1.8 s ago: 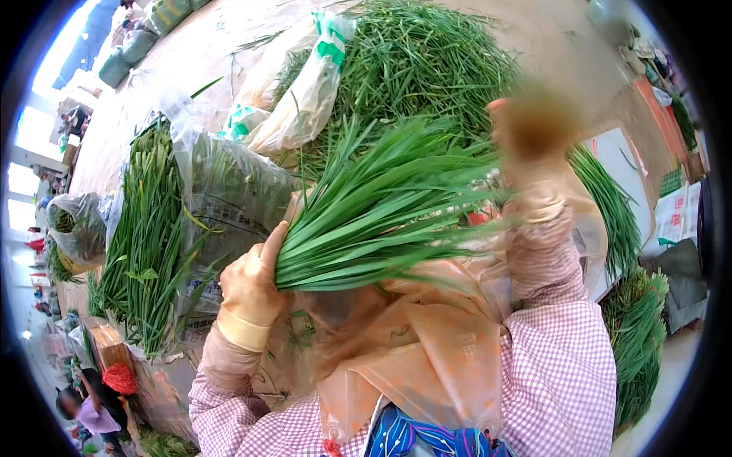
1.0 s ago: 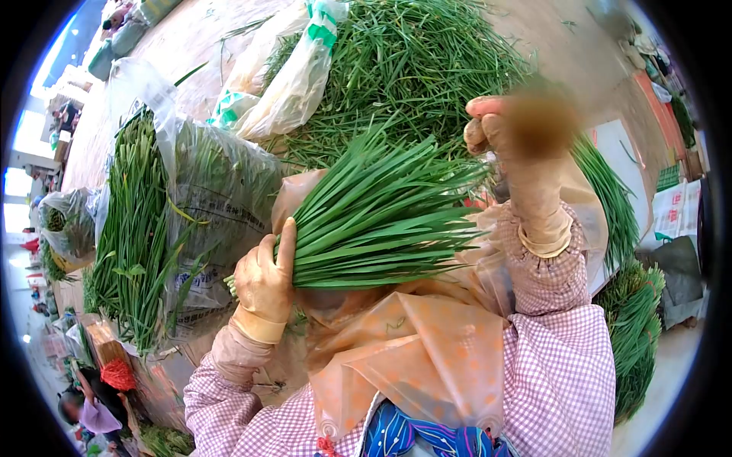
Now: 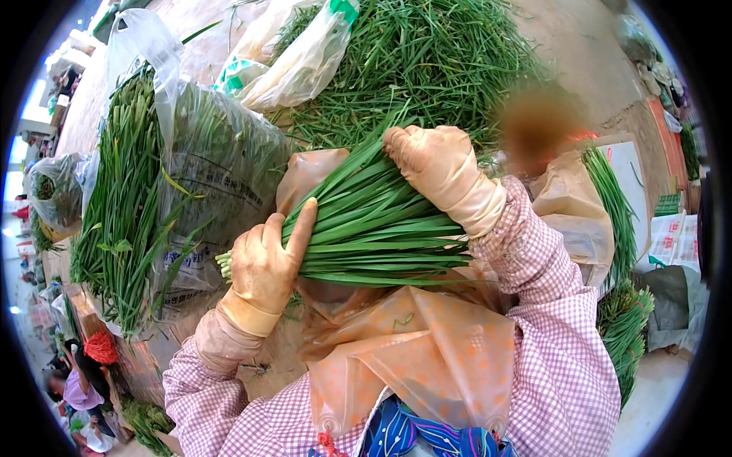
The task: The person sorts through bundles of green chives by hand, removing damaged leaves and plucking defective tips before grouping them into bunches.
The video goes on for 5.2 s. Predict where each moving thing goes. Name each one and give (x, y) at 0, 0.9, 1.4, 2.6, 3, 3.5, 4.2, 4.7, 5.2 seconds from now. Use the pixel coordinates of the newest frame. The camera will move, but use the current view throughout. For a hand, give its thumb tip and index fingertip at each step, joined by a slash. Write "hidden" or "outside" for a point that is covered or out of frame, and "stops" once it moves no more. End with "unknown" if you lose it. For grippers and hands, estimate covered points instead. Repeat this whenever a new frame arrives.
bunch of green chives: (357, 226) (342, 236) (312, 224) (253, 285) (240, 319) (272, 320) (244, 280) (357, 128) (386, 197)
left hand: (285, 245)/(306, 201) (293, 232)/(319, 194) (298, 319)/(295, 307) (232, 298)/(238, 206) (241, 307)/(245, 236) (258, 298)/(256, 218) (195, 245)/(181, 220) (389, 160)/(297, 115) (322, 95)/(322, 100)
right hand: (398, 150)/(397, 144) (347, 218)/(333, 133) (335, 268)/(336, 177) (172, 298)/(144, 156) (199, 324)/(164, 278) (194, 287)/(191, 281) (285, 312)/(230, 209) (401, 170)/(366, 149) (381, 231)/(381, 178)

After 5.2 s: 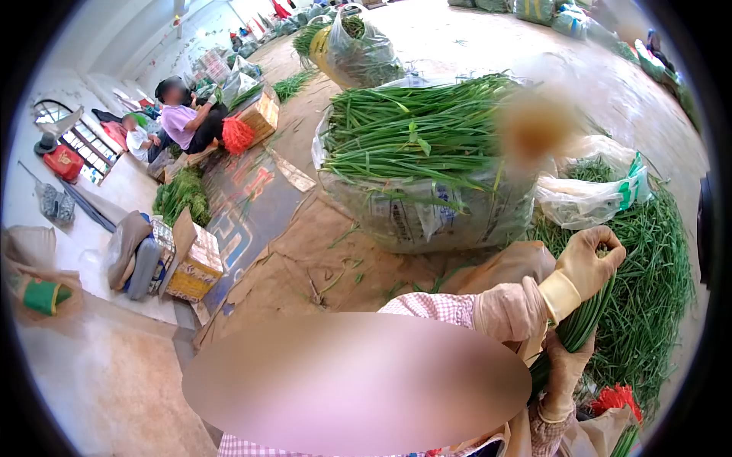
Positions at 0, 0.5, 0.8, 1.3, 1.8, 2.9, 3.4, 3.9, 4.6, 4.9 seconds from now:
bunch of green chives: (581, 320) (587, 342) (585, 363) hidden hidden (615, 455) outside outside hidden hidden
left hand: (619, 251)/(615, 252) (613, 240)/(618, 230) (637, 236)/(634, 247) (634, 384)/(638, 377) (596, 445)/(600, 442) outside (592, 452)/(590, 452) unknown
right hand: (551, 334)/(578, 312) (565, 372)/(564, 349) (556, 397)/(564, 359) unknown

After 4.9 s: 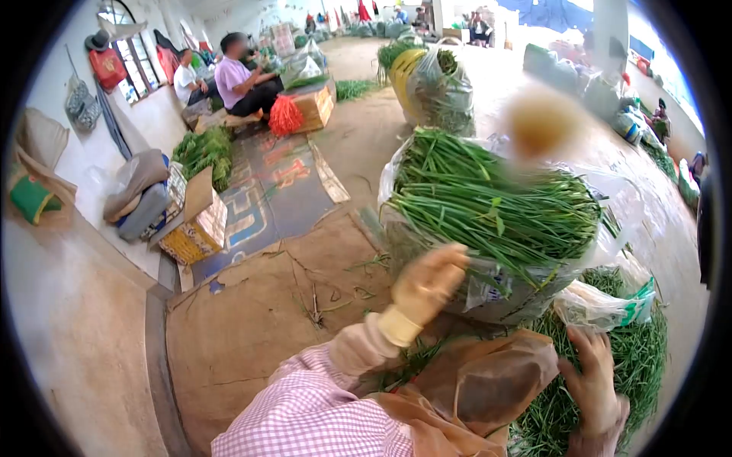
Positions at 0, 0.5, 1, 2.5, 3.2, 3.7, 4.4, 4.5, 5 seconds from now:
bunch of green chives: hidden hidden hidden (462, 208) (455, 216) (456, 205) (464, 190) (473, 190) (458, 199)
left hand: (458, 275)/(457, 249) (370, 222)/(370, 222) (379, 219)/(382, 217) (382, 262)/(377, 255) (383, 250)/(378, 238) (423, 250)/(419, 235) (421, 247)/(413, 226) (439, 242)/(424, 212) (453, 206)/(448, 188)
right hand: (564, 363)/(572, 325) (446, 239)/(437, 203) (457, 245)/(462, 202) (473, 225)/(465, 189) (460, 237)/(469, 203) (460, 225)/(465, 186) (474, 219)/(482, 188) (482, 216)/(490, 183) (473, 246)/(481, 192)

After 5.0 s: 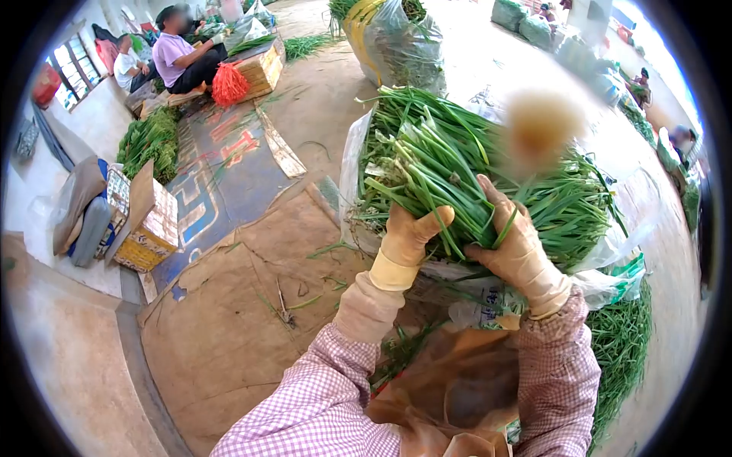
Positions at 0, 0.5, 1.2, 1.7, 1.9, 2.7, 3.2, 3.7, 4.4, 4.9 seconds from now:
bunch of green chives: (452, 192) (456, 214) (500, 212) (585, 250) (610, 312) (574, 412) (529, 433) (537, 428) (548, 404) (514, 377)
left hand: (450, 213)/(437, 175) (466, 202)/(453, 170) (516, 233)/(480, 170) (460, 222)/(455, 191) (457, 218)/(448, 192) unknown
right hand: (471, 251)/(482, 180) (421, 212)/(431, 110) (469, 180)/(476, 135) (646, 201)/(638, 185) (689, 280)/(684, 266) unknown

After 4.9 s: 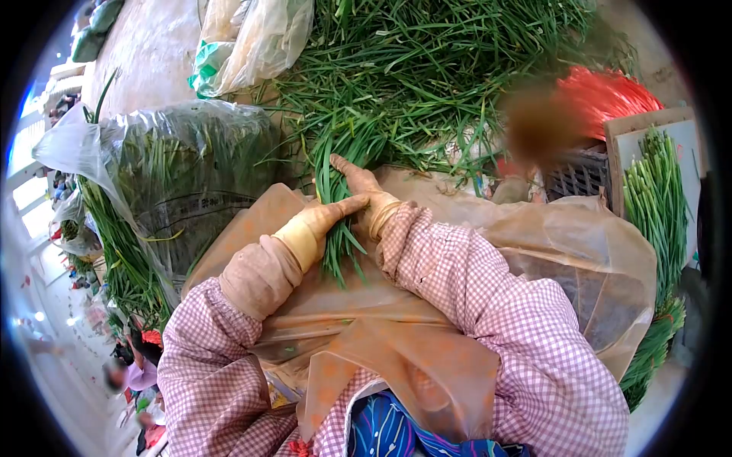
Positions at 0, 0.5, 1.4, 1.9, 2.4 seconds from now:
bunch of green chives: (341, 183) (328, 144) (269, 140) (241, 233) (242, 254)
left hand: (360, 198)/(365, 205) (328, 203)/(323, 198) (213, 204)/(196, 165) (227, 328)/(211, 308) (243, 326)/(240, 311)
right hand: (333, 158)/(327, 170) (334, 139)/(314, 150) (374, 103)/(301, 104) (287, 92)/(281, 103) (285, 224)/(297, 207)

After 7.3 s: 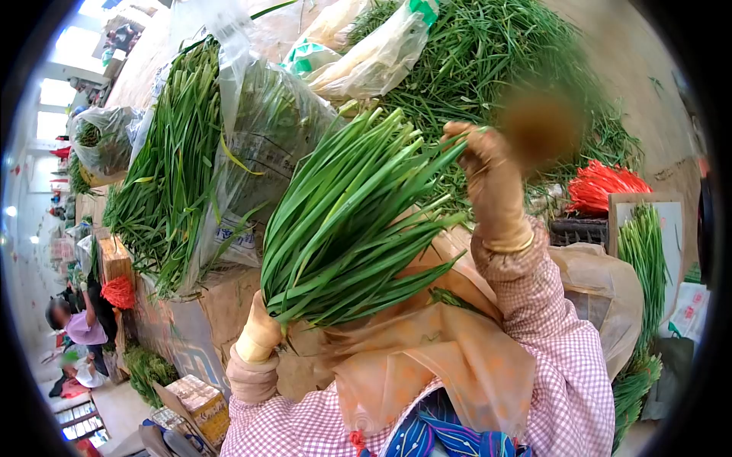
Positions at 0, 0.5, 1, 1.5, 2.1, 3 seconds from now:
right hand: (477, 132)/(466, 127) (451, 145)/(442, 132) (468, 130)/(463, 128) (411, 168)/(412, 159) (424, 213)/(413, 190) (488, 125)/(492, 106)

